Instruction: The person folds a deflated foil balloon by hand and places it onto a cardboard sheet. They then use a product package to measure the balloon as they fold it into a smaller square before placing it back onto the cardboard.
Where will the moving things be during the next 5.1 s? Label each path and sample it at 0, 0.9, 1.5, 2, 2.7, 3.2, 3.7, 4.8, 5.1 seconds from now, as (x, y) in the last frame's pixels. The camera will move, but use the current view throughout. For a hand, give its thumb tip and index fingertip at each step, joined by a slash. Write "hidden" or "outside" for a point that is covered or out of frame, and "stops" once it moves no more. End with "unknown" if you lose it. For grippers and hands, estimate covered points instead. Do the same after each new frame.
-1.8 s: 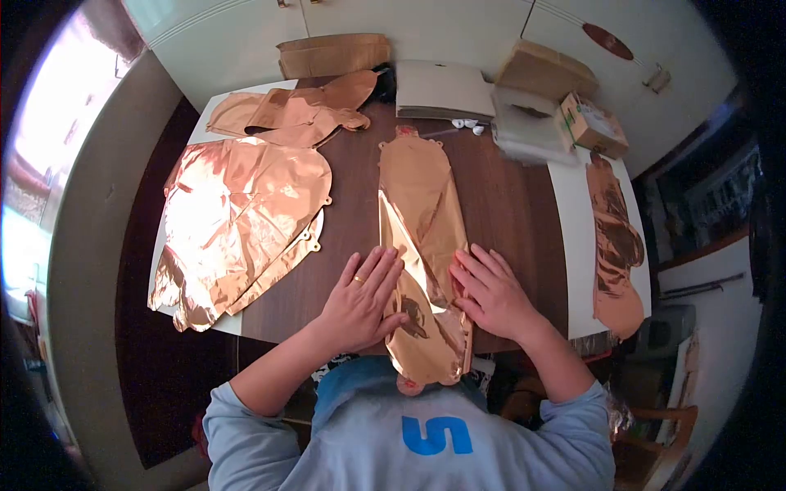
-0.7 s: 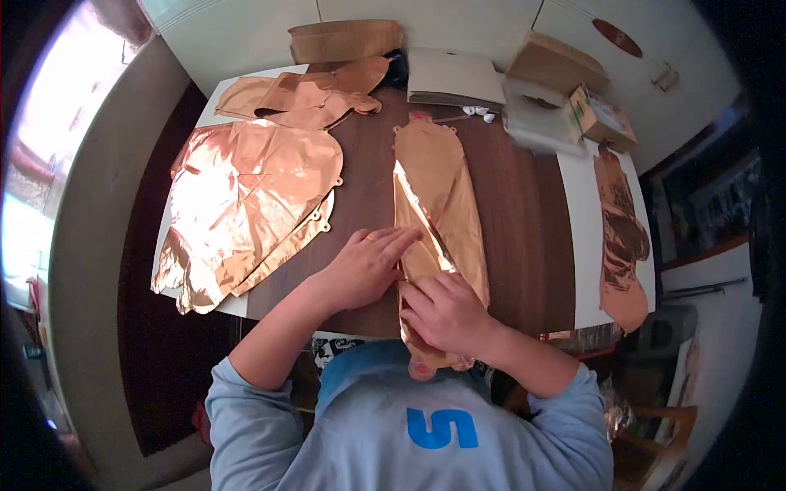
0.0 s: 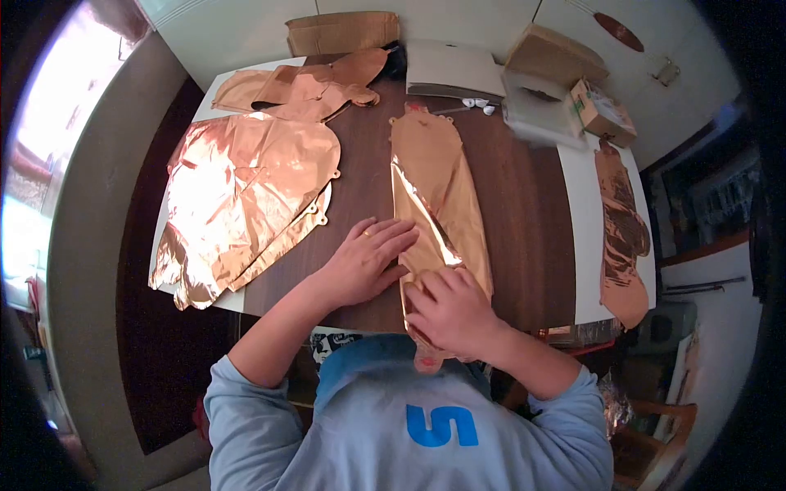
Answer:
long rose-gold foil balloon: (440, 233) (438, 238) (446, 237) (452, 247) (455, 251) (454, 247) (457, 246) (447, 243) (447, 243)
left hand: (401, 272)/(416, 233) (408, 272)/(413, 233) (409, 274)/(418, 232) (413, 283)/(425, 242) (415, 284)/(427, 246) (417, 283)/(427, 242) (417, 281)/(426, 236) (418, 278)/(419, 225) (423, 284)/(421, 225)
right hand: (410, 320)/(412, 290) (467, 274)/(481, 272) (500, 274)/(515, 283) (484, 342)/(472, 351) (491, 334)/(478, 344) (489, 332)/(477, 346) (499, 277)/(504, 244) (483, 285)/(473, 245) (482, 285)/(471, 245)

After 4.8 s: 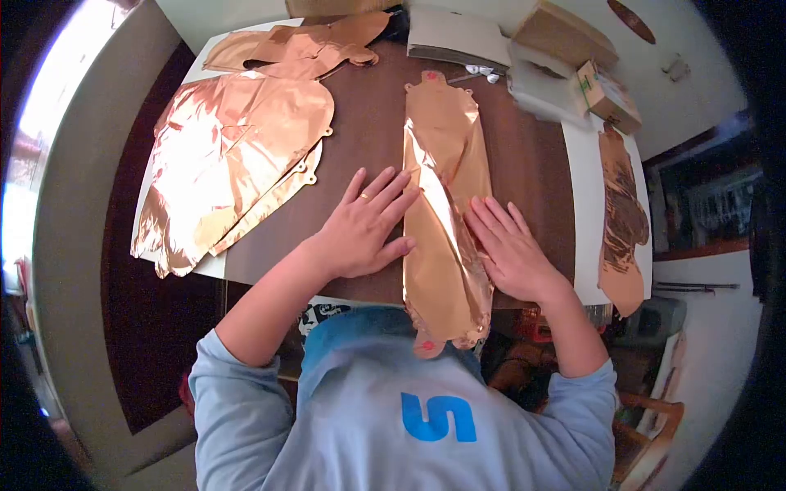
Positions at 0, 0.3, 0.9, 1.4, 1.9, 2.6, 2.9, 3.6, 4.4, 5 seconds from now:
long rose-gold foil balloon: (445, 209) (445, 209) (443, 208) (451, 201) (457, 196) (456, 185) (459, 185) (452, 215) (442, 252) (443, 275)
FALL printed package card: (457, 32) (457, 32) (457, 32) (457, 32) (457, 32) (457, 32) (457, 32) (453, 29) (471, 187) (465, 200)
left hand: (413, 245)/(416, 187) (417, 251)/(418, 187) (421, 262)/(419, 201) (419, 248)/(420, 189) (419, 153)/(414, 112) (450, 224)/(440, 163) (450, 225)/(449, 168) unknown
right hand: (480, 256)/(472, 213) (479, 257)/(470, 213) (484, 246)/(476, 212) (409, 321)/(415, 281) (403, 312)/(411, 272) (453, 264)/(468, 212) (491, 75)/(498, 61) (468, 47)/(468, 40) (491, 234)/(469, 238) (474, 323)/(469, 285)

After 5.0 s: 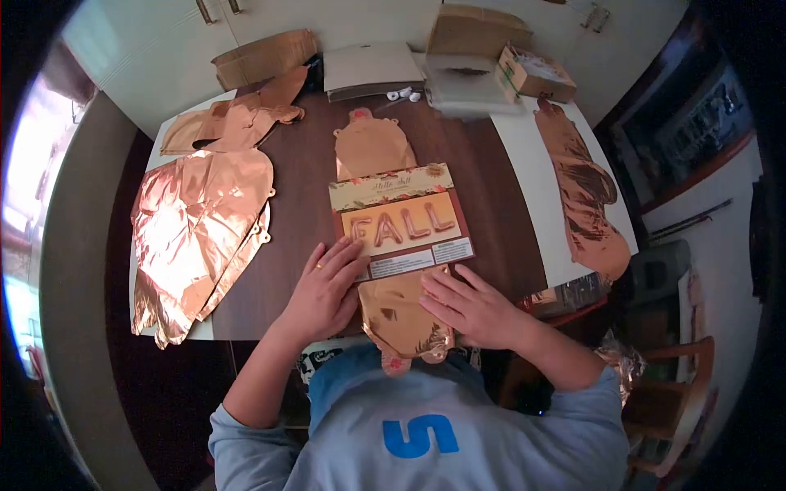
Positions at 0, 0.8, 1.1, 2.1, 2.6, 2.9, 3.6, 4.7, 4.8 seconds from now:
long rose-gold foil balloon: (399, 295) (402, 330) (407, 335) (380, 260) (446, 183) (443, 217) (382, 241) (392, 288) (416, 341)
FALL printed package card: (400, 221) (400, 261) (396, 265) (393, 266) (453, 231) (440, 239) (403, 264) (392, 271) (390, 270)
left hand: (352, 293)/(365, 257) (359, 336)/(368, 311) (362, 335)/(365, 318) (358, 336)/(366, 331) (387, 306)/(394, 283) (407, 325)/(408, 299) (351, 326)/(339, 287) (372, 347)/(377, 336) (373, 346)/(377, 336)
right hand: (445, 332)/(426, 298) (450, 322)/(442, 306) (448, 325)/(444, 306) (407, 326)/(395, 302) (518, 246)/(505, 235) (496, 255)/(478, 240) (422, 308)/(410, 286) (446, 320)/(451, 288) (450, 321)/(450, 304)

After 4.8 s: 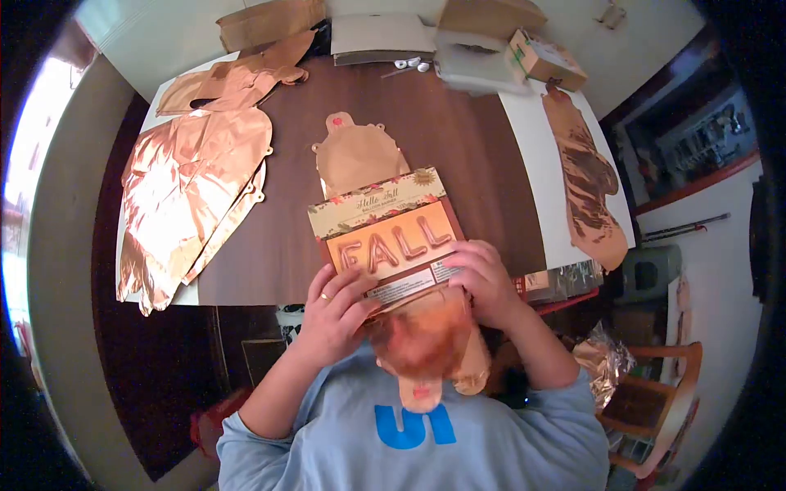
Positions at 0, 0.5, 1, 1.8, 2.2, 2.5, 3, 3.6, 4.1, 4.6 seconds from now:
long rose-gold foil balloon: (411, 313) (405, 310) (406, 311) (410, 310) (387, 228) (385, 218) (377, 219) (382, 217) (376, 212) (372, 214)
FALL printed package card: (388, 236) (392, 230) (394, 237) (392, 239) (391, 242) (391, 238) (388, 237) (387, 235) (446, 157) (450, 156)
left hand: (366, 317)/(371, 306) (347, 301)/(357, 289) (352, 304)/(359, 296) (349, 305)/(347, 303) (356, 306)/(350, 297) (381, 314)/(398, 276) (395, 314)/(408, 273) (383, 306)/(398, 278) (381, 305)/(396, 276) (387, 317)/(390, 272)
right hand: (447, 295)/(449, 276) (437, 302)/(434, 291) (438, 310)/(438, 300) (450, 291)/(451, 276) (441, 278)/(458, 242) (441, 278)/(432, 257) (442, 278)/(430, 243) (437, 176)/(446, 173) (521, 138)/(532, 137) (433, 289)/(436, 281)

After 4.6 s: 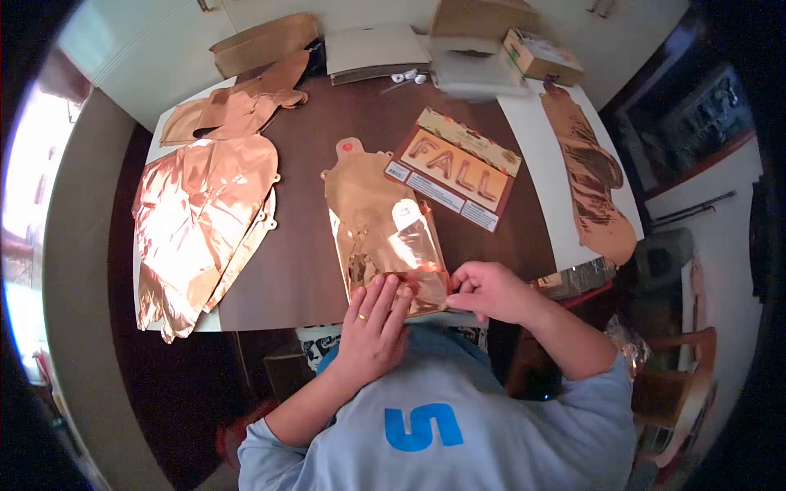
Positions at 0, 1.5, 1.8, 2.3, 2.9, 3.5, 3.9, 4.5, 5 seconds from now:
left hand: (406, 331)/(406, 288) (364, 335)/(363, 335) (358, 336)/(358, 337) (355, 328)/(341, 314) (358, 333)/(349, 304) (421, 310)/(438, 255) (410, 253)/(420, 201) (384, 335)/(404, 283) (389, 337)/(407, 283)
right hand: (448, 302)/(450, 293) (452, 316)/(447, 319) (448, 314)/(445, 317) (444, 309)/(446, 307) (445, 305)/(451, 296) (442, 304)/(458, 299) (442, 303)/(458, 297) (449, 281)/(458, 276) (408, 329)/(408, 304)

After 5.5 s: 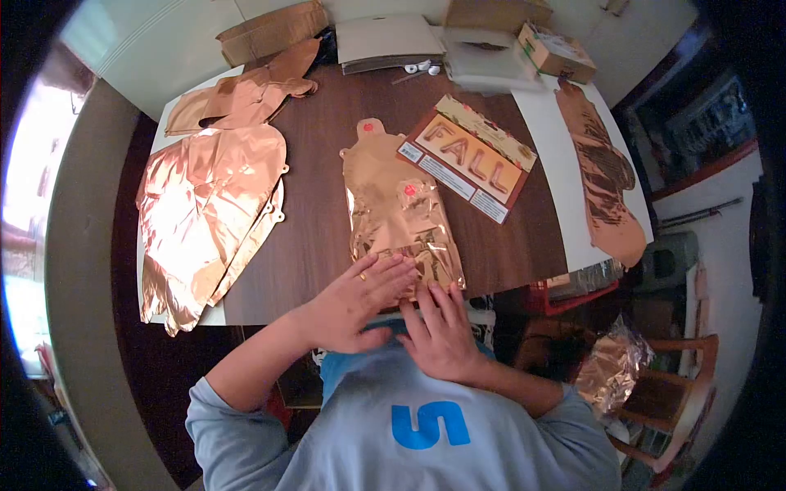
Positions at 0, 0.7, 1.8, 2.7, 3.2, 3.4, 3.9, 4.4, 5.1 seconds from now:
long rose-gold foil balloon: (398, 215) (399, 224) (394, 212) (396, 217) (395, 217) (392, 220) (382, 194) (386, 184) (391, 236)
FALL printed package card: (469, 156) (469, 156) (469, 156) (468, 149) (486, 144) (481, 167) (406, 264) stops
left hand: (387, 333)/(413, 273) (418, 229)/(437, 182) (389, 318)/(398, 280) (423, 325)/(423, 275) (420, 326)/(421, 276) (419, 330)/(423, 295) (426, 342)/(428, 303) (424, 288)/(411, 245) (411, 295)/(397, 259)
right hand: (403, 340)/(401, 301) (410, 333)/(393, 302) (413, 325)/(413, 272) (486, 155)/(515, 114) (530, 127)/(533, 115) (533, 126)/(518, 105) (419, 210)/(408, 193) (401, 169)/(409, 141) (431, 248)/(413, 231)

